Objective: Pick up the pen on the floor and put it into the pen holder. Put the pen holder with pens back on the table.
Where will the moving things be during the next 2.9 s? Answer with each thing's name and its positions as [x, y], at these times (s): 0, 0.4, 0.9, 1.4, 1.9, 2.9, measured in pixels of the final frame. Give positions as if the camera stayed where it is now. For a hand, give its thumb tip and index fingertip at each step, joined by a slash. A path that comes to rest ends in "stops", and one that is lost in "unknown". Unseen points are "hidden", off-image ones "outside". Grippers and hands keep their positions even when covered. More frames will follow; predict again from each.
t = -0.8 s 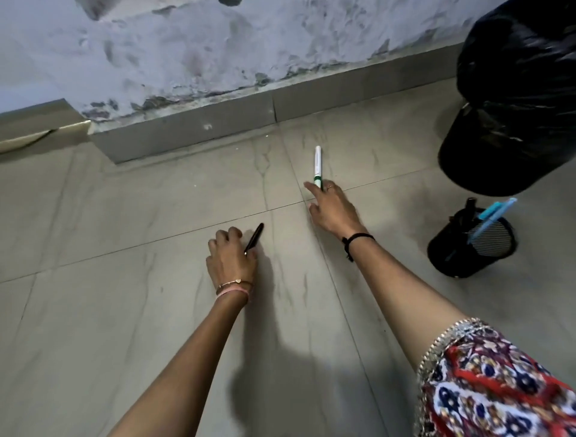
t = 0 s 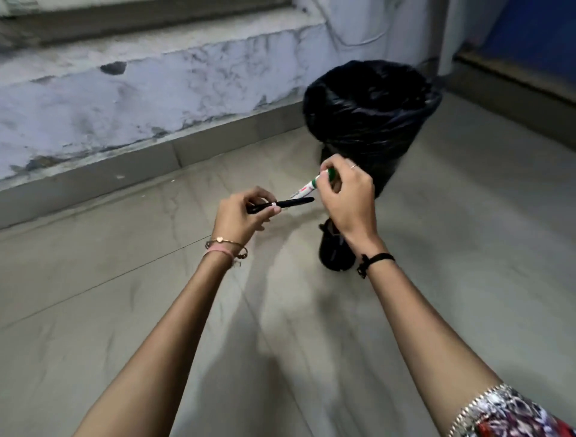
black pen: [281, 205] [341, 231] [341, 225] [327, 187] hidden hidden
white marker with green cap: [312, 185] [373, 228] [351, 233] [335, 201] outside hidden
black mesh pen holder: [337, 248] [337, 248] [347, 244] [336, 206] outside hidden
left hand: [277, 210]/[275, 205] [340, 236]/[344, 230] [293, 230]/[294, 239] [287, 207]/[293, 202] outside outside
right hand: [326, 172]/[324, 174] [388, 209]/[384, 209] [360, 264]/[357, 250] [342, 223]/[345, 216] outside unknown

